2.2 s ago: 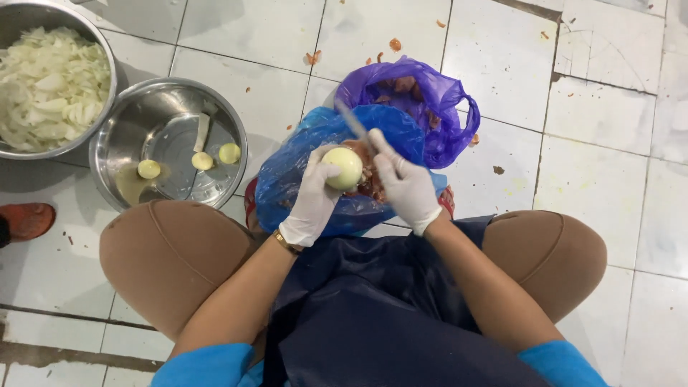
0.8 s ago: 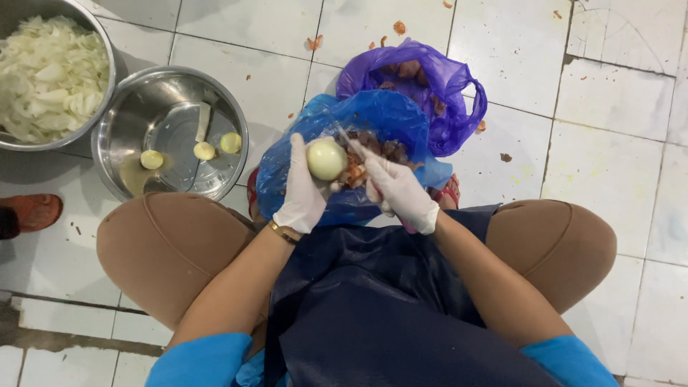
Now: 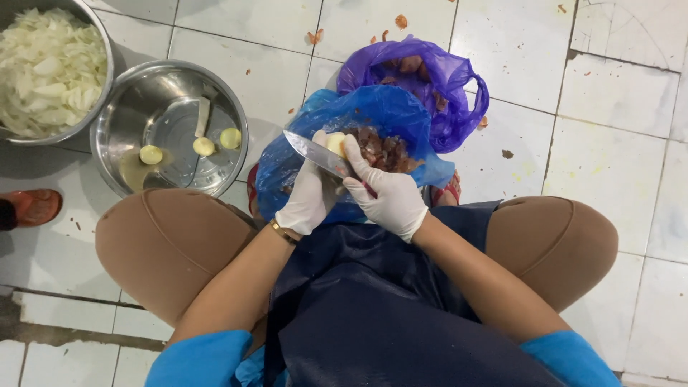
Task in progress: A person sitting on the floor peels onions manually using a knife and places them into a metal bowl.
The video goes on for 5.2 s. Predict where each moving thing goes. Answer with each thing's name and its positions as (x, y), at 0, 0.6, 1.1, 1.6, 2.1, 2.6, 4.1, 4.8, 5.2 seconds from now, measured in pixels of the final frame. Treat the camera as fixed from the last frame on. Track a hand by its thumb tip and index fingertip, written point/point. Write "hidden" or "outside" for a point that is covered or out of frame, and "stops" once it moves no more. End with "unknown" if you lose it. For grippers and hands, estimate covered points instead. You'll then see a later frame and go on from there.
kitchen knife with pink handle: (328, 160) (402, 98) (349, 157) (391, 141) (415, 140) (410, 129) (331, 140) (327, 128) (347, 114)
large peeled onion: (334, 151) (332, 161) (244, 161) (196, 160) stops
medium onion: hidden hidden hidden hidden hidden hidden (337, 137) (337, 137) (347, 149)
left hand: (318, 138)/(343, 138) (313, 130)/(341, 139) (208, 142)/(213, 145) (351, 75)/(348, 74) (365, 129)/(361, 123) (373, 109)/(366, 102) (315, 120)/(327, 119) (312, 114)/(327, 119) (336, 116)/(347, 129)
right hand: (346, 184)/(346, 143) (411, 126)/(406, 101) (362, 178)/(356, 158) (407, 172)/(399, 153) (429, 170)/(421, 156) (425, 162)/(417, 142) (344, 166)/(358, 122) (344, 157)/(355, 124) (363, 135)/(360, 146)

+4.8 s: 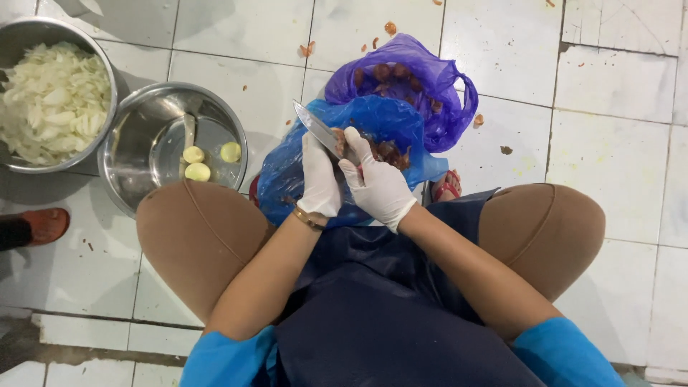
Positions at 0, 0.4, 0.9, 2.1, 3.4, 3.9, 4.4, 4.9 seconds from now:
kitchen knife with pink handle: (326, 135) (343, 121) hidden (334, 158) (338, 149) (366, 123) (356, 131) (353, 135)
medium onion: (337, 144) (346, 154) (338, 172) (338, 155) (343, 155) (345, 157) (350, 150) (344, 148)
left hand: (312, 123)/(327, 127) (334, 124)/(345, 135) (341, 158)/(340, 160) (332, 125)/(339, 135) (329, 122)/(344, 132) (332, 119)/(347, 131) (346, 127)/(347, 139) (331, 124)/(347, 133)
right hand: (343, 162)/(353, 131) (359, 140)/(358, 151) (391, 151)/(387, 148) (357, 178)/(349, 148) (361, 171)/(354, 137) (387, 143)/(375, 132) (378, 148)/(370, 138) (375, 159)/(372, 138)

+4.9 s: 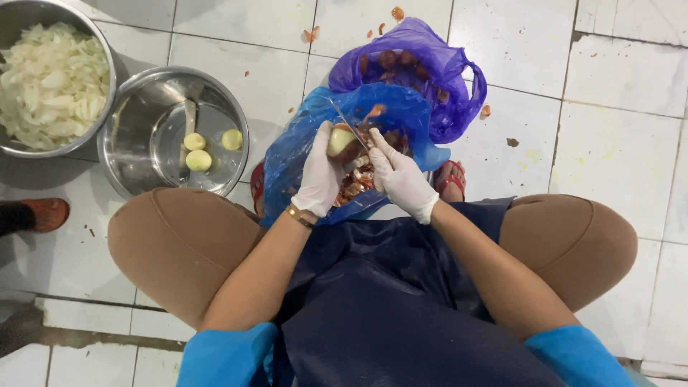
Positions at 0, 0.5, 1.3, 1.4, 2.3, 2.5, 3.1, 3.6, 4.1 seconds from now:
kitchen knife with pink handle: (353, 129) (346, 138) (347, 129) (358, 127) (342, 150) (339, 149) (335, 151) (371, 120) (340, 152)
medium onion: (343, 143) (345, 156) (348, 156) (348, 155) (344, 155) stops
left hand: (330, 118)/(347, 127) (340, 134)/(341, 139) (343, 141)/(338, 137) (355, 145)/(348, 136) (347, 159)/(344, 143) (345, 161)/(344, 142) (340, 162)/(342, 146) (346, 168)/(345, 135) (353, 161)/(342, 139)
right hand: (375, 155)/(372, 132) (364, 167)/(364, 138) (358, 162)/(363, 145) (361, 156)/(365, 146) (361, 171)/(355, 141) (352, 172)/(345, 144) (359, 175)/(354, 149) (393, 145)/(380, 131) (362, 173)/(354, 141)

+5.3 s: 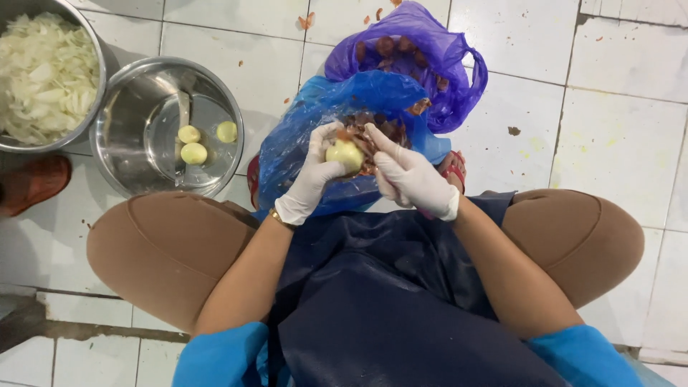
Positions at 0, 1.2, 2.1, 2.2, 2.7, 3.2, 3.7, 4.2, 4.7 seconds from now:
kitchen knife with pink handle: (360, 140) (348, 146) (353, 142) (339, 142) (345, 128) (339, 136) (379, 102) (371, 142) (381, 127)
left hand: (354, 173)/(340, 128) (338, 142)/(325, 141) (339, 152)/(334, 133) (339, 148)/(331, 136) (346, 145)/(330, 135) (348, 152)/(330, 141) (345, 162)/(345, 132) (358, 160)/(347, 133) (331, 130)/(345, 128)
right hand: (381, 154)/(372, 125) (370, 161)/(363, 134) (370, 159)/(365, 134) (361, 165)/(359, 133) (358, 155)/(358, 135) (362, 167)/(356, 134) (391, 129)/(387, 113) (382, 153)/(375, 129) (393, 133)/(380, 156)

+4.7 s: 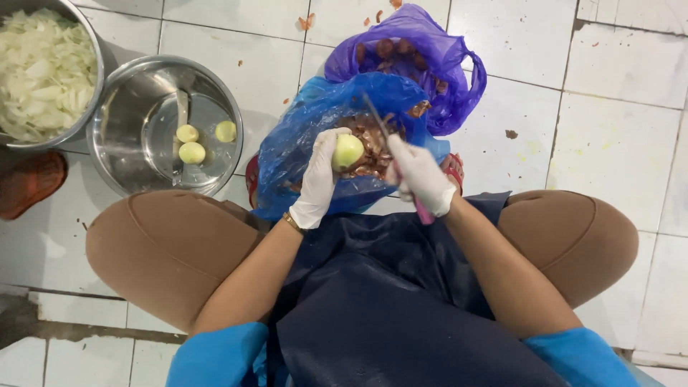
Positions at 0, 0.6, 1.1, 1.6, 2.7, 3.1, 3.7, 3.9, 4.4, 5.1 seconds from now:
kitchen knife with pink handle: (381, 127) (362, 135) (335, 142) (375, 99) (360, 121) (349, 122) (326, 140) (343, 124) (360, 132) (349, 146)
medium onion: (346, 151) (345, 147) (342, 147) (344, 151) (353, 161) (347, 161) (331, 157) (329, 156) (274, 135) (236, 142)
left hand: (331, 129)/(344, 127) (330, 139)/(331, 130) (313, 136)/(334, 125) (327, 133)/(340, 125) (336, 138)/(352, 139) (317, 128)/(350, 140) (293, 126)/(318, 130) (296, 128)/(329, 133) (249, 116)/(266, 124) (225, 142)/(223, 146)
right hand: (393, 133)/(379, 156) (376, 153)/(370, 125) (361, 169)/(356, 129) (391, 127)/(386, 112) (360, 154)/(359, 148) (348, 161)/(359, 134) (348, 173)/(341, 136) (362, 154)/(354, 128) (363, 159)/(374, 138) (365, 174)/(365, 151)

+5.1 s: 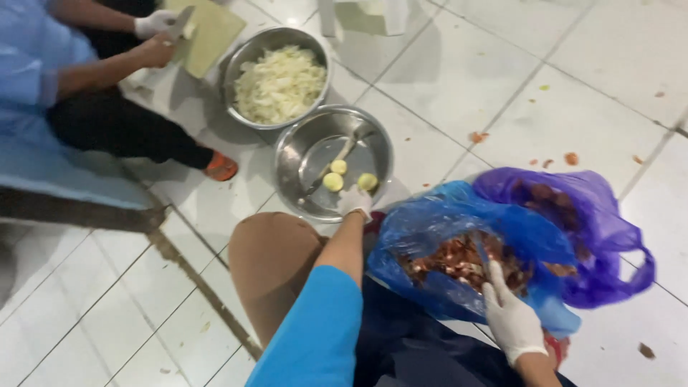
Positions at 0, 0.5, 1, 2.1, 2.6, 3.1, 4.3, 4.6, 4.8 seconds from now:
kitchen knife with pink handle: (482, 256) (506, 260) (600, 251) outside outside outside (592, 267) (525, 266) (525, 262)
medium onion: (380, 196) (360, 188) stops
unpeeled reddish-brown onion: hidden hidden hidden hidden hidden hidden (555, 237) (531, 259) (532, 258)
left hand: (363, 188)/(358, 190) (382, 184)/(370, 183) (466, 160)/(466, 146) (501, 266)/(494, 255) (558, 195)/(565, 200) (484, 222)/(488, 205) (572, 220)/(553, 217) (529, 230)/(530, 244) (529, 229)/(530, 254)
right hand: (487, 290)/(494, 268) (504, 287)/(522, 265) (592, 293)/(623, 271) outside outside (683, 369)/outside (596, 292)/(604, 256) (533, 297)/(567, 255) (528, 296)/(562, 259)

